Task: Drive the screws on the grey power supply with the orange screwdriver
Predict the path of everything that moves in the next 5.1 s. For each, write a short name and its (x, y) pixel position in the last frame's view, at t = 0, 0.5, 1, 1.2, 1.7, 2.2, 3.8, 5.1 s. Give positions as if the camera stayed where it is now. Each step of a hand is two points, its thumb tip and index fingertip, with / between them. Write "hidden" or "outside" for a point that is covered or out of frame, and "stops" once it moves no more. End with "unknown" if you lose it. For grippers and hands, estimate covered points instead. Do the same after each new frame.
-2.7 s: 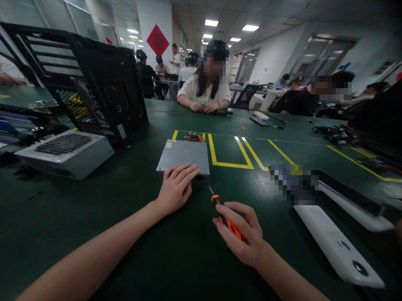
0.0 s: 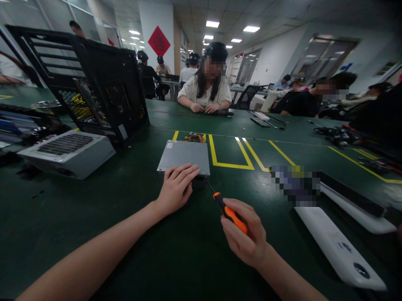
grey power supply with coloured cables: (185, 160) (185, 160) (185, 160) (185, 160) (185, 160) (186, 161) (80, 210) (51, 213)
orange and black screwdriver: (227, 209) (228, 209) (228, 212) (233, 211) (236, 203) (247, 198) (138, 202) (90, 207)
left hand: (190, 183)/(201, 171) (190, 183)/(201, 171) (191, 183)/(200, 171) (191, 183)/(201, 171) (192, 184)/(200, 171) (184, 181)/(190, 167) unknown
right hand: (226, 219)/(220, 221) (225, 218)/(219, 219) (230, 225)/(224, 227) (232, 220)/(227, 220) (234, 209)/(238, 199) (242, 199)/(254, 182) (113, 184)/(128, 172) (66, 216)/(85, 173)

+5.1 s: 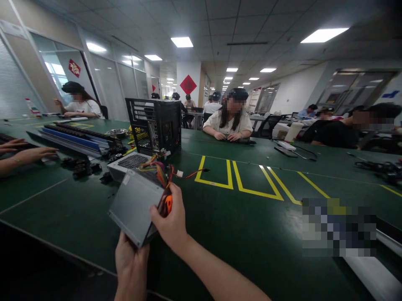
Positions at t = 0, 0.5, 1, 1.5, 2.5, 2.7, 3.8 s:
grey power supply with coloured cables: (138, 207) (141, 206) (132, 217) (139, 229) (241, 202) (237, 192) (236, 192)
orange and black screwdriver: (168, 206) (170, 204) (147, 230) (165, 261) (284, 254) (270, 227) (274, 241)
left hand: (129, 218)/(138, 205) (88, 246)/(86, 239) unknown
right hand: (154, 209)/(168, 184) (158, 206)/(170, 181) (129, 245)/(143, 202) (151, 281)/(155, 226) (264, 216)/(261, 204) (256, 195)/(253, 190) (266, 204)/(258, 211)

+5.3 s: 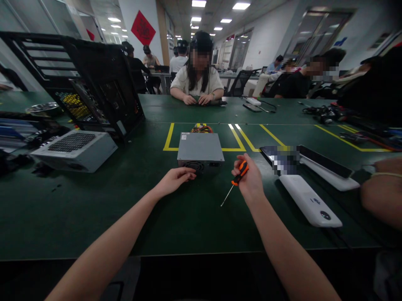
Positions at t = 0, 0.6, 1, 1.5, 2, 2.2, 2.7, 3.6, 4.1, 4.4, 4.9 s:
orange and black screwdriver: (237, 178) (241, 178) (239, 181) (243, 175) (238, 185) (237, 184) (235, 187) (212, 206) (208, 215) (206, 214) (202, 214)
small metal screw: hidden hidden hidden hidden (204, 191) (205, 190) (205, 192) (196, 186) (197, 172) (196, 174) (193, 176)
left hand: (190, 175)/(196, 171) (190, 184)/(193, 181) (191, 182)/(189, 180) (197, 183)/(197, 180) (202, 190)/(206, 175) (203, 192)/(206, 172) (203, 195)/(210, 177) (185, 179)/(198, 170) (189, 176)/(197, 163) (192, 170)/(198, 173) (193, 171)/(198, 174)
right hand: (245, 153)/(239, 158) (249, 156)/(246, 164) (247, 156)/(244, 165) (261, 151)/(255, 161) (281, 168)/(261, 184) (281, 170)/(261, 185) (275, 175)/(255, 191) (215, 209)/(216, 202) (208, 208)/(205, 205) (206, 208)/(203, 205) (202, 207)/(201, 206)

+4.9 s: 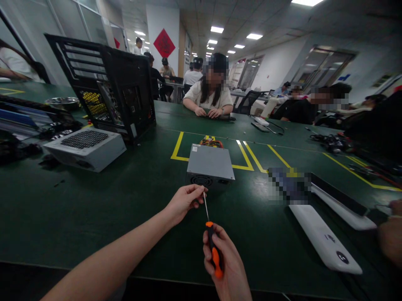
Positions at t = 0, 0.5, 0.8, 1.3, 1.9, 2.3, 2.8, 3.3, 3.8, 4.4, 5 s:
orange and black screwdriver: (212, 238) (224, 226) (222, 223) (224, 220) (245, 211) (237, 214) (233, 218) (232, 218) (230, 218) (234, 215) (218, 210)
small metal screw: (204, 192) (219, 184) (218, 182) (218, 181) hidden hidden hidden hidden hidden hidden hidden
left hand: (205, 187)/(208, 191) (200, 185)/(206, 186) (201, 188)/(205, 186) (202, 188)/(205, 186) (197, 186)/(204, 182) (197, 184)/(206, 172) (198, 184)/(205, 171) (197, 184)/(206, 171) (197, 184)/(205, 172) (202, 181)/(211, 171) (197, 177)/(205, 166)
right hand: (213, 231)/(210, 228) (226, 221)/(223, 217) (224, 218)/(222, 215) (227, 217)/(224, 211) (244, 216)/(250, 209) (232, 221)/(233, 219) (224, 237)/(229, 228) (227, 239)/(230, 229) (228, 236)/(226, 232) (233, 228)/(228, 230) (217, 228)/(212, 227)

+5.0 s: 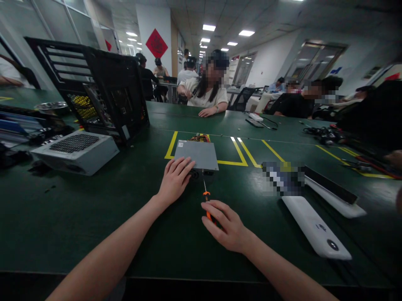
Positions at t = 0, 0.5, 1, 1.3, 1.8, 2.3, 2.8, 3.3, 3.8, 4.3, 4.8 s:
right hand: (208, 224)/(202, 222) (209, 222)/(203, 220) (210, 217)/(207, 215) (214, 218)/(208, 214) (212, 218)/(209, 215) (208, 222)/(207, 211) (210, 219)/(207, 217) (210, 222)/(206, 214) (206, 221)/(205, 211) (202, 224)/(204, 217) (205, 224)/(208, 216)

